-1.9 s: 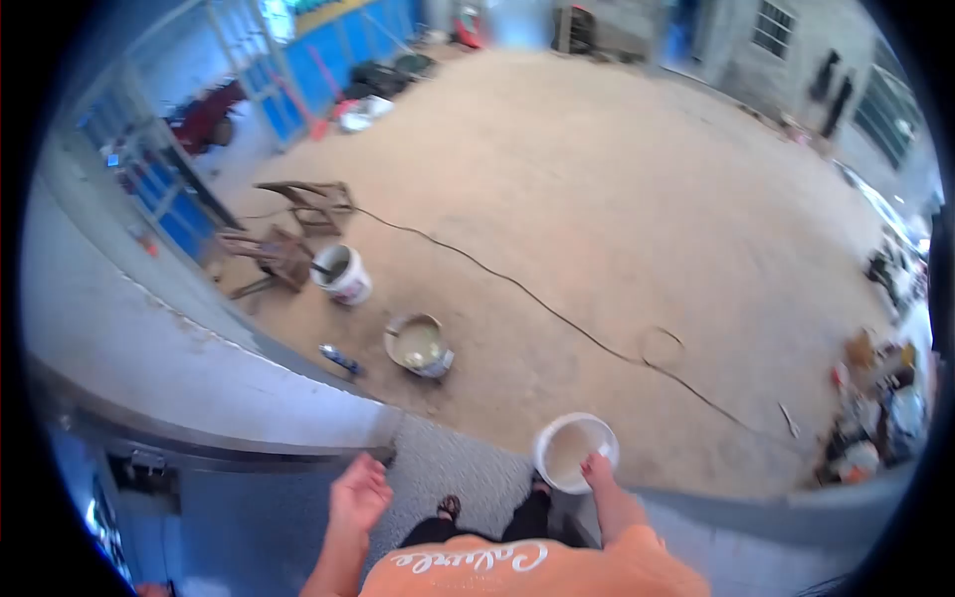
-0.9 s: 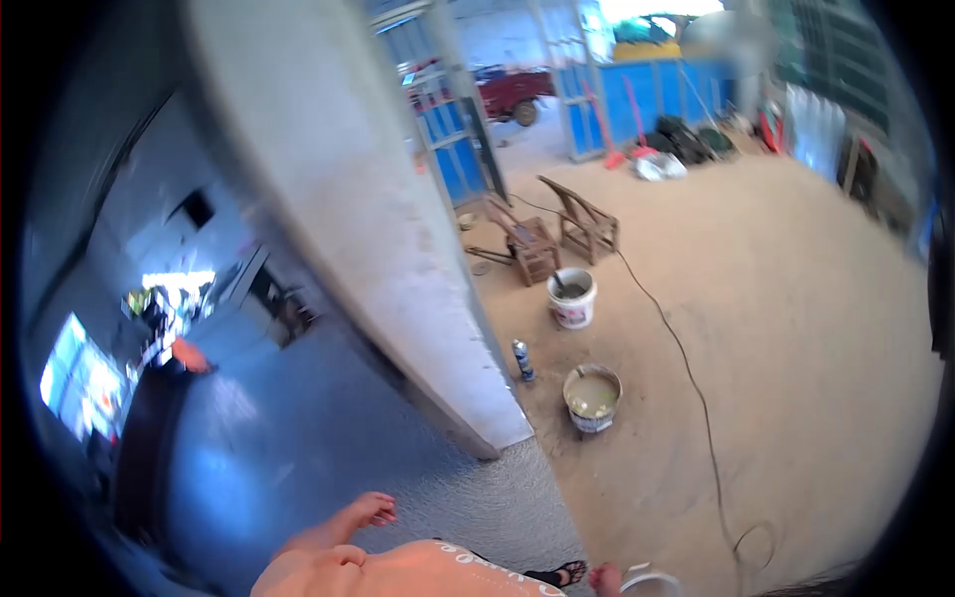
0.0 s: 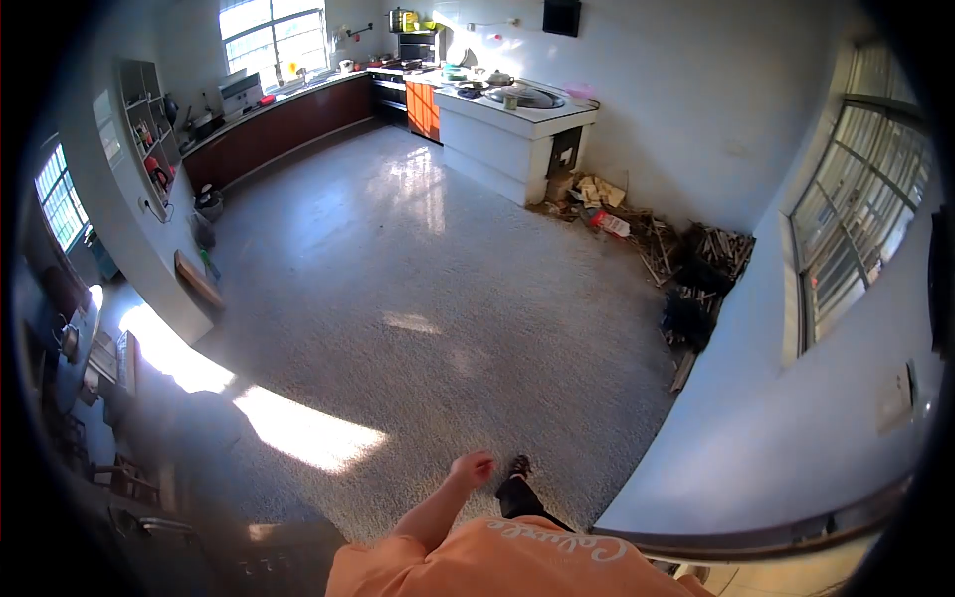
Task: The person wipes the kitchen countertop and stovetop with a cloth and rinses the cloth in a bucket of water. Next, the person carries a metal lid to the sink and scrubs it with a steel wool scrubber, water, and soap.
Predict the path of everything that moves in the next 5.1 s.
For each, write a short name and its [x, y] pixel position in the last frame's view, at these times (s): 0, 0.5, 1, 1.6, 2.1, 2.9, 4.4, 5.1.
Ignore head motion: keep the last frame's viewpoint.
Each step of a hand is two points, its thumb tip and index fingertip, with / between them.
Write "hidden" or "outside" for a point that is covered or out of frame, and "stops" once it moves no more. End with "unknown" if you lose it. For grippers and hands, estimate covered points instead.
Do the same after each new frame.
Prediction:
round metal lid: hidden [471, 88] [471, 88] [471, 88] [471, 88] [471, 88] [471, 87] [419, 77]
steel wool scrubber: hidden hidden hidden [476, 85] [476, 85] [476, 85] [475, 84] [496, 86]
left hand: [483, 455]/[486, 455] [347, 428]/[347, 428] [377, 275]/[380, 278] [366, 223]/[367, 226] [374, 168]/[374, 169] [371, 133]/[373, 134] [456, 85]/[455, 88] [409, 83]/[408, 83]
right hand: [650, 535]/[646, 539] [593, 356]/[591, 359] [517, 239]/[519, 243] [506, 181]/[505, 184] [473, 140]/[476, 144] [458, 102]/[459, 104] [475, 82]/[476, 79] [490, 86]/[494, 85]

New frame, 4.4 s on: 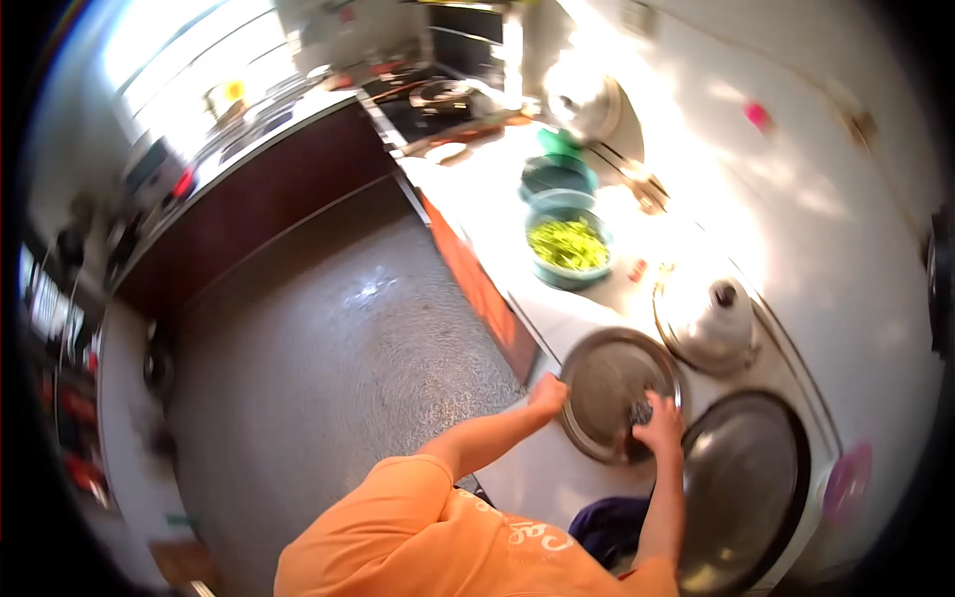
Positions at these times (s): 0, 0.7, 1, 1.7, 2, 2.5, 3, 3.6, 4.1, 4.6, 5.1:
round metal lid: [619, 394] [404, 342] [259, 321] [206, 289] [182, 242] [170, 223] [198, 165] [211, 152] [221, 153] [228, 148] [230, 148]
steel wool scrubber: [640, 413] [703, 417] [701, 421] [445, 239] [285, 195] [226, 175] [247, 148] [232, 128] [245, 126] [234, 133] [224, 153]
left hand: [567, 390]/[558, 387] [360, 388]/[358, 390] [259, 378]/[258, 379] [203, 320]/[203, 319] [181, 276]/[181, 275] [171, 242]/[170, 242] [192, 182]/[192, 181] [206, 165]/[206, 164] [214, 163]/[214, 163] [221, 158]/[221, 158] [221, 157]/[221, 157]
right hand: [642, 428]/[651, 395] [688, 417]/[702, 416] [708, 408]/[705, 405] [450, 225]/[447, 229] [283, 182]/[284, 186] [222, 170]/[226, 171] [244, 140]/[250, 139] [226, 130]/[232, 126] [240, 129]/[247, 122] [231, 135]/[234, 128] [223, 149]/[224, 148]

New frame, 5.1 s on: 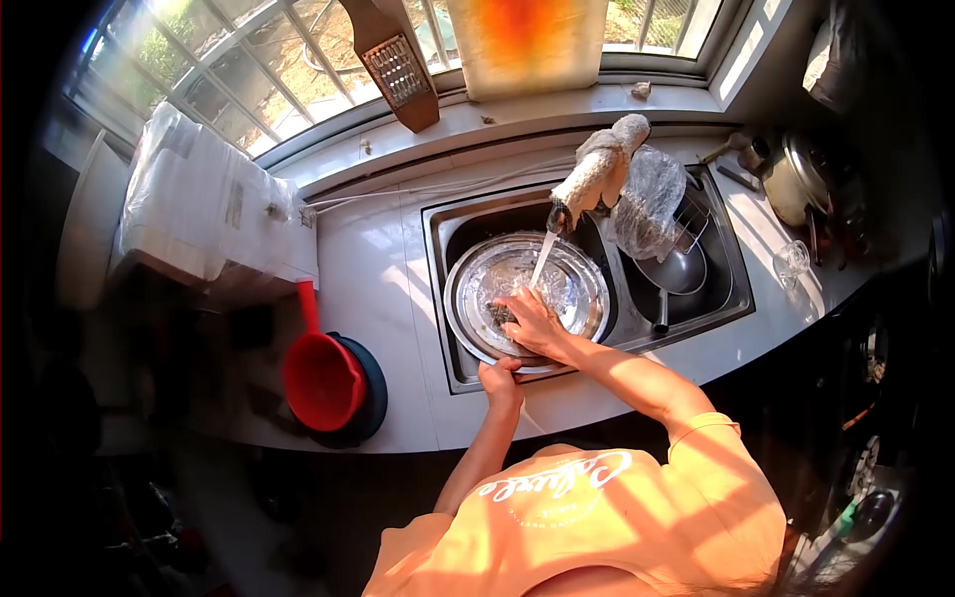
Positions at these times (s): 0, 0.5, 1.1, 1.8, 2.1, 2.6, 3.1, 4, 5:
round metal lid: [527, 300] [535, 319] [496, 315] [503, 311] [515, 318] [528, 321] [527, 313] [511, 316] [517, 308]
steel wool scrubber: [503, 312] [545, 276] [570, 224] [528, 277] [512, 295] [492, 362] [468, 343] [487, 253] [445, 314]
left hand: [513, 362]/[505, 347] [515, 372]/[506, 358] [481, 374]/[470, 356] [494, 378]/[483, 361] [499, 383]/[490, 369] [499, 379]/[492, 358] [503, 379]/[496, 363] [507, 376]/[497, 359] [490, 370]/[483, 352]
right hand: [512, 316]/[506, 295] [537, 273]/[541, 255] [562, 230]/[577, 201] [532, 286]/[530, 264] [523, 304]/[515, 284] [505, 370]/[486, 357] [474, 352]/[465, 332] [486, 259]/[494, 250] [465, 329]/[440, 319]

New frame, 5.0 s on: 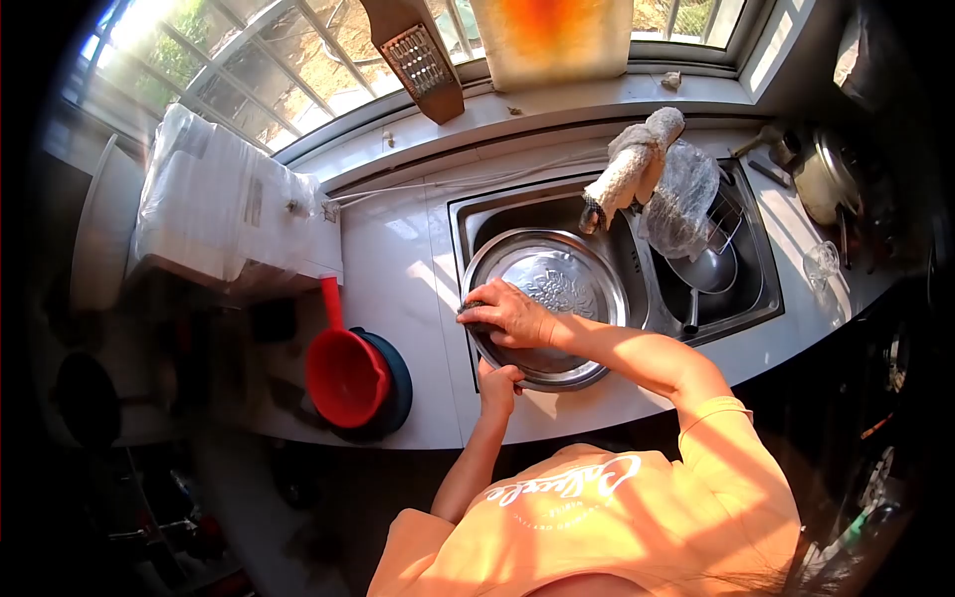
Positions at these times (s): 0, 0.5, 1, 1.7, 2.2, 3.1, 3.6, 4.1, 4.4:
round metal lid: [546, 307] [549, 309] [559, 315] [545, 312] [542, 305] [491, 284] [507, 280] [489, 279] [484, 285]
steel wool scrubber: [472, 313] [474, 316] [514, 261] [506, 255] [497, 279] [522, 346] [531, 354] [534, 339] [555, 335]
left hand: [517, 371]/[510, 351] [518, 369]/[512, 348] [533, 373]/[530, 356] [527, 372]/[519, 352] [522, 372]/[512, 351] [490, 357]/[473, 343] [504, 361]/[484, 339] [496, 361]/[476, 344] [496, 359]/[482, 355]
right hand: [493, 329]/[467, 319] [489, 327]/[467, 323] [517, 275]/[520, 254] [510, 265]/[511, 256] [505, 289]/[501, 277] [538, 345]/[523, 339] [543, 358]/[531, 359] [543, 349]/[532, 335] [558, 339]/[554, 318]

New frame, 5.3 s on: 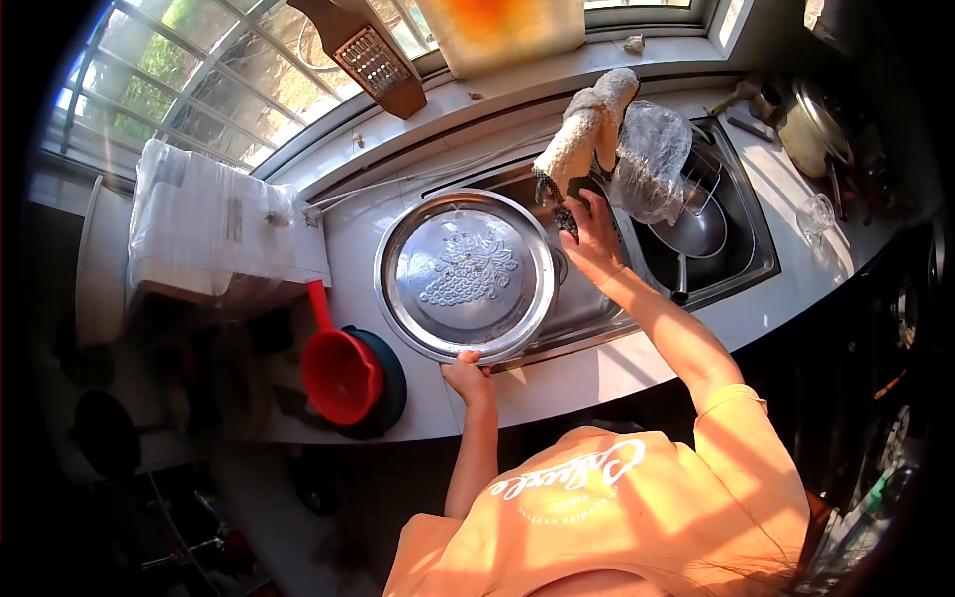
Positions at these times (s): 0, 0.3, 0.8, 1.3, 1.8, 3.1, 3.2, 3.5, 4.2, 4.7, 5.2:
round metal lid: [466, 276] [477, 271] [486, 252] [547, 281] [535, 275] [494, 275] [487, 271] [476, 261] [544, 270] [514, 271] [541, 280]
steel wool scrubber: [566, 222] [577, 194] [530, 284] [493, 286] [516, 315] [573, 189] [577, 186] [577, 256] [605, 309] [625, 331] [498, 292]
left hand: [475, 355]/[462, 344] [484, 338]/[474, 334] [499, 317]/[479, 306] [525, 331]/[523, 324] [510, 328]/[507, 319] [501, 340]/[487, 319] [494, 342]/[477, 321] [482, 331]/[461, 310] [521, 342]/[475, 304] [500, 336]/[487, 312] [523, 339]/[508, 310]
right hand: [567, 232]/[565, 199] [575, 204]/[587, 167] [534, 293]/[536, 273] [497, 296]/[490, 279] [522, 323]/[506, 311] [566, 194]/[583, 155] [569, 194]/[581, 156] [575, 259]/[559, 244] [593, 284]/[593, 285] [611, 337]/[610, 317] [500, 306]/[492, 279]

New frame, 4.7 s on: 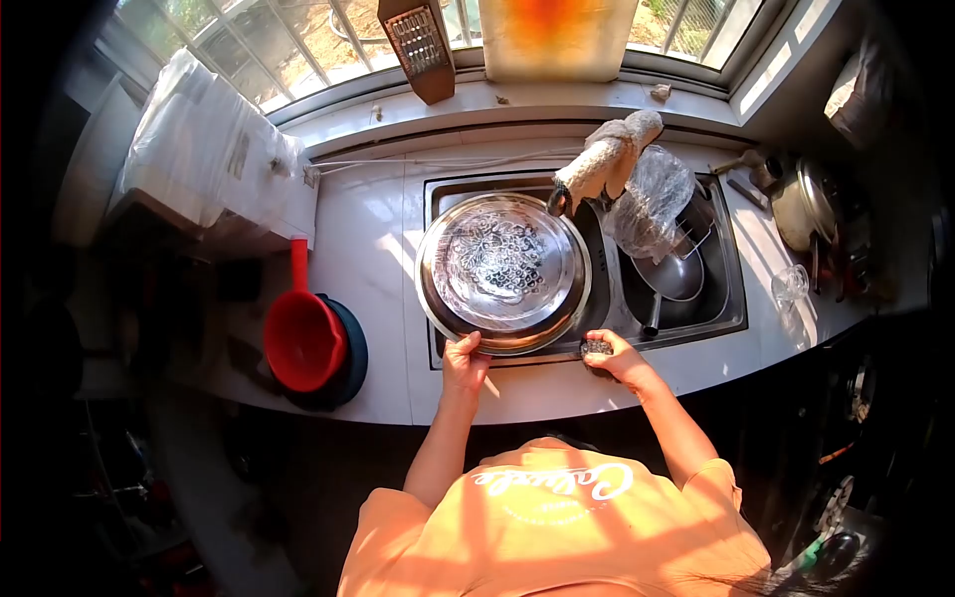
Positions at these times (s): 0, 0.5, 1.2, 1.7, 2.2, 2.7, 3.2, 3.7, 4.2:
round metal lid: [503, 273] [528, 287] [510, 271] [516, 275] [502, 261] [502, 262] [523, 298] [510, 281] [490, 270]
steel wool scrubber: [597, 352] [487, 289] [497, 231] [480, 211] [456, 262] [461, 232] [533, 236] [487, 293] [544, 261]
left hand: [477, 333]/[467, 308] [500, 340]/[490, 310] [494, 321]/[484, 293] [506, 327]/[495, 303] [492, 322]/[486, 304] [493, 318]/[489, 295] [479, 331]/[477, 306] [458, 319]/[463, 304] [443, 320]/[458, 304]
right hand: [583, 355]/[584, 336] [485, 303]/[483, 275] [496, 242]/[497, 219] [481, 220]/[482, 200] [465, 271]/[453, 250] [463, 242]/[461, 220] [535, 245]/[541, 226] [490, 307]/[488, 284] [547, 268]/[551, 249]

